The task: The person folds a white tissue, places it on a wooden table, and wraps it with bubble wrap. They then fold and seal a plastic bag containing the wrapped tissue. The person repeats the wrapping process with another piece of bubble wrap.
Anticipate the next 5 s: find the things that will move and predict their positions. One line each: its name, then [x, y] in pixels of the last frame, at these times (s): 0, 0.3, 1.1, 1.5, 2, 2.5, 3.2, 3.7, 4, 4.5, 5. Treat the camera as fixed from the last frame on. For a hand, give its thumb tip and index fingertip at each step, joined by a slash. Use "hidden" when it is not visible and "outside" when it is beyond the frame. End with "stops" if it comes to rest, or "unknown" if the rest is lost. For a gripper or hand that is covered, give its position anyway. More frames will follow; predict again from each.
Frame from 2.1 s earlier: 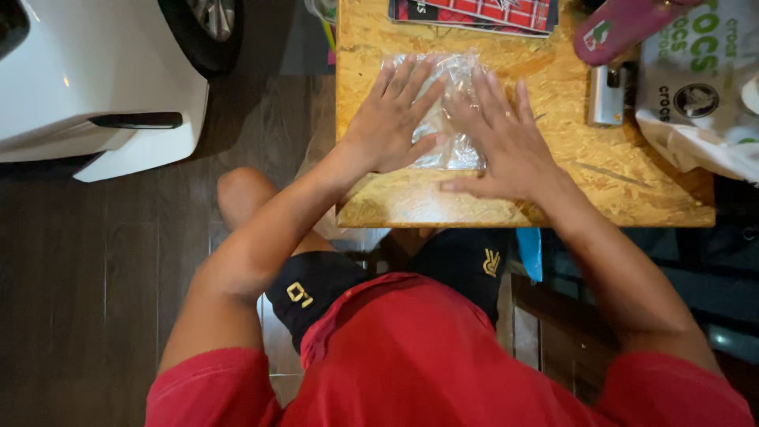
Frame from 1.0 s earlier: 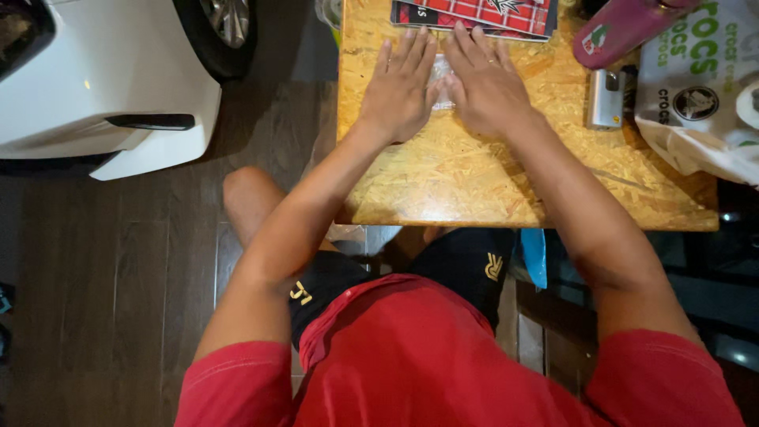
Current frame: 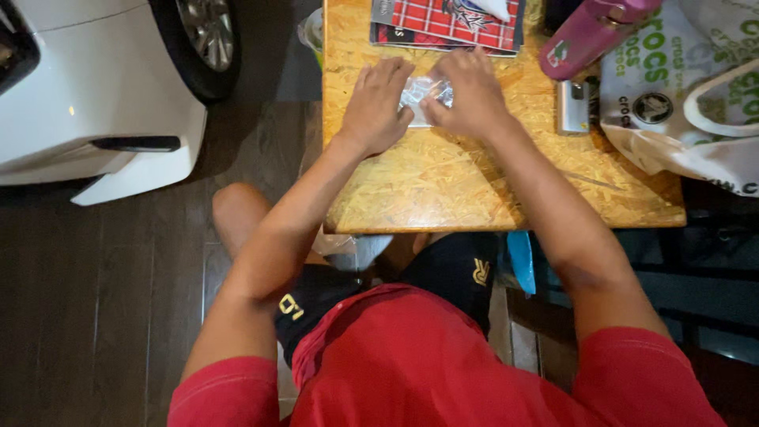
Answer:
small clear plastic wrapper: [423, 100] [423, 75] hidden hidden hidden hidden hidden hidden hidden hidden hidden
clear bag holding plastic scraps: [330, 241] [330, 241] [317, 209] [304, 196] [304, 207] [293, 201] [279, 211] stops
large crinkled clear plastic sheet: hidden hidden hidden hidden [278, 200] [265, 193] [206, 170] [185, 152] [135, 138] [94, 97] [109, 99]
translucent plastic bag with handles: hidden hidden hidden hidden hidden hidden hidden [263, 161] [272, 144] [283, 121] [291, 105]
left hand: [409, 105]/[411, 63] [391, 86]/[386, 54] [322, 175]/[278, 170] [288, 216]/[290, 206] [280, 228]/[282, 207] [264, 213]/[266, 194] [180, 165]/[181, 154] [136, 159]/[148, 162] [172, 159]/[169, 155] [112, 161]/[104, 155] [160, 156]/[154, 153]
right hand: [428, 101]/[435, 68] [439, 93]/[433, 70] [427, 167]/[412, 127] [286, 234]/[276, 223] [284, 239]/[281, 229] [290, 230]/[295, 226] [340, 101]/[335, 87] [361, 115]/[360, 117] [305, 99]/[310, 102] [273, 131]/[283, 134] [288, 101]/[301, 103]

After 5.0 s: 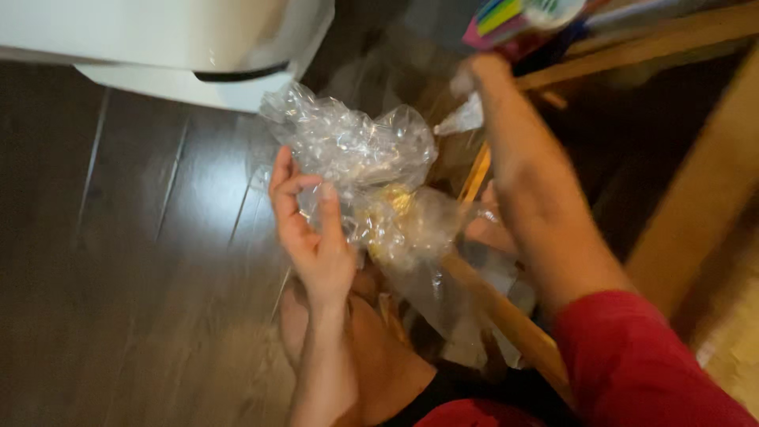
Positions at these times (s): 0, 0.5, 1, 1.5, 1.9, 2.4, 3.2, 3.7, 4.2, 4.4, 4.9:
large crinkled clear plastic sheet: [350, 148] outside hidden hidden hidden hidden hidden hidden hidden hidden hidden
translucent plastic bag with handles: [463, 116] [716, 54] hidden hidden hidden hidden outside outside hidden hidden outside
left hand: [329, 191]/[323, 186] [349, 332]/[336, 310] outside outside outside unknown
right hand: [452, 100]/[458, 101] outside outside outside outside outside outside outside outside outside outside

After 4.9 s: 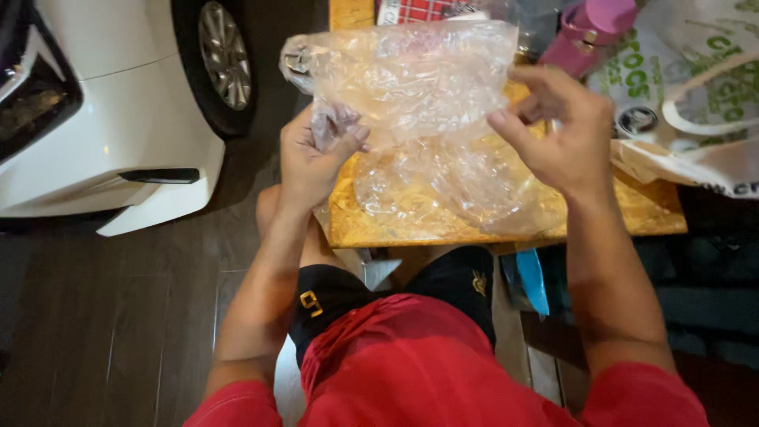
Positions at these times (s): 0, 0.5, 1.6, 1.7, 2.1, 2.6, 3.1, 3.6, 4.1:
translucent plastic bag with handles: [415, 83] [414, 59] [250, 106] [251, 127] [313, 175] [346, 197] [359, 179] [373, 189] [382, 179]
left hand: [360, 132]/[349, 123] [290, 92]/[276, 85] [203, 72]/[212, 65] [212, 98]/[219, 89] [274, 171]/[285, 155] [282, 177]/[287, 168] [271, 174]/[277, 167] [286, 214]/[291, 193] [285, 226]/[280, 198]
right hand: [491, 112]/[505, 76] [550, 61]/[548, 57] [383, 268]/[363, 217] [369, 246]/[355, 192] [374, 210]/[375, 192] [424, 188]/[423, 183] [410, 190]/[406, 175] [421, 184]/[414, 174] [464, 189]/[439, 187]

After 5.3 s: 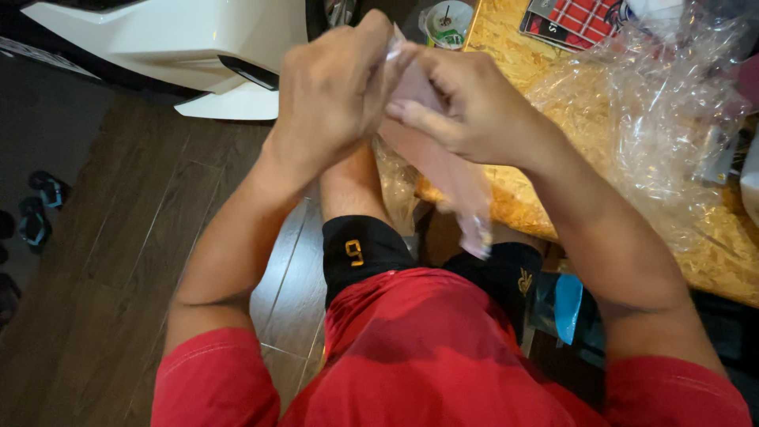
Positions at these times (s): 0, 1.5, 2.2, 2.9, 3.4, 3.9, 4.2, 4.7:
translucent plastic bag with handles: [436, 154] [474, 167] [471, 174] [473, 179] [479, 179] [482, 174] [483, 178] [489, 185]
left hand: [410, 47]/[384, 40] [414, 123]/[418, 121] [414, 129]/[420, 123] [433, 142]/[428, 127] [444, 157]/[439, 147] [459, 168]/[443, 150] [463, 164]/[452, 165] [474, 175]/[466, 166]
right hand: [400, 109]/[417, 90] [456, 139]/[459, 134] [453, 139]/[443, 119] [455, 141]/[446, 128] [461, 138]/[458, 126] [469, 137]/[460, 122] [463, 132]/[469, 125] [467, 137]/[469, 135]

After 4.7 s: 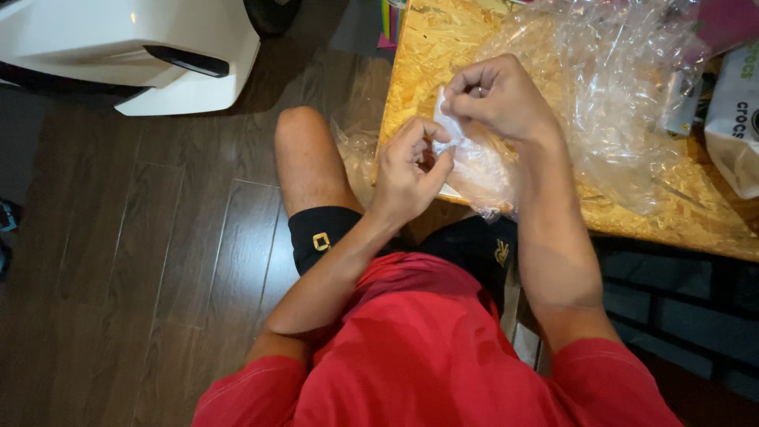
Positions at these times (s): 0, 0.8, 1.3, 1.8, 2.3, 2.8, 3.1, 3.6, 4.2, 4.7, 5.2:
translucent plastic bag with handles: [468, 160] [467, 174] [454, 189] [440, 146] [435, 151] [444, 141] [446, 148] [460, 136] [449, 139] [431, 120] [429, 127]
left hand: [452, 151]/[442, 141] [441, 143]/[438, 128] [412, 136]/[424, 124] [412, 126]/[416, 118] [392, 121]/[410, 115] [419, 145]/[406, 137] [431, 162]/[420, 155] [439, 154]/[420, 144] [425, 162]/[415, 146] [407, 94]/[400, 92] [441, 103]/[443, 79]
right hand: [442, 106]/[445, 104] [445, 123]/[463, 115] [465, 129]/[446, 119] [438, 121]/[442, 122] [454, 149]/[436, 131] [442, 133]/[444, 135] [430, 149]/[433, 136] [467, 134]/[465, 115] [472, 123]/[473, 116] [464, 119]/[470, 86] [470, 72]/[472, 68]

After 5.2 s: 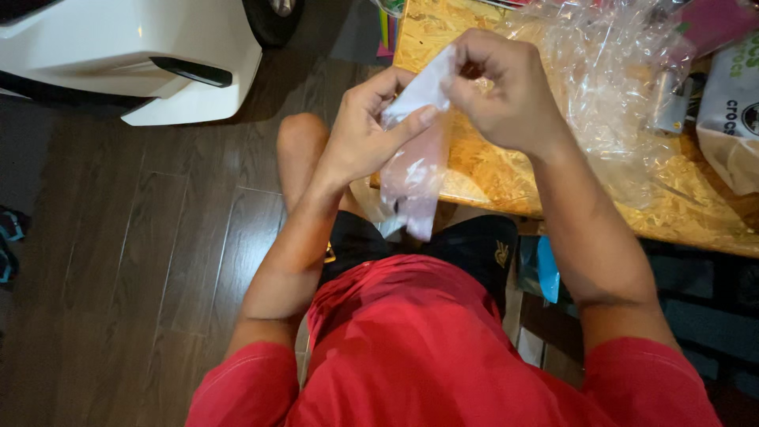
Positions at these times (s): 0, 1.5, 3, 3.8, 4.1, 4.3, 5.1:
translucent plastic bag with handles: [417, 136] [423, 122] [403, 130] [437, 138] [447, 142] [449, 152] [455, 135]
left hand: [427, 114]/[428, 91] [419, 128]/[424, 102] [296, 87]/[297, 90] [332, 158]/[333, 140] [337, 160]/[345, 142] [339, 166]/[350, 159] [340, 148]/[344, 137]
right hand: [453, 83]/[456, 80] [482, 43]/[470, 33] [504, 162]/[495, 153] [510, 135]/[518, 119] [523, 143]/[519, 133] [533, 150]/[529, 143] [554, 141]/[544, 146]

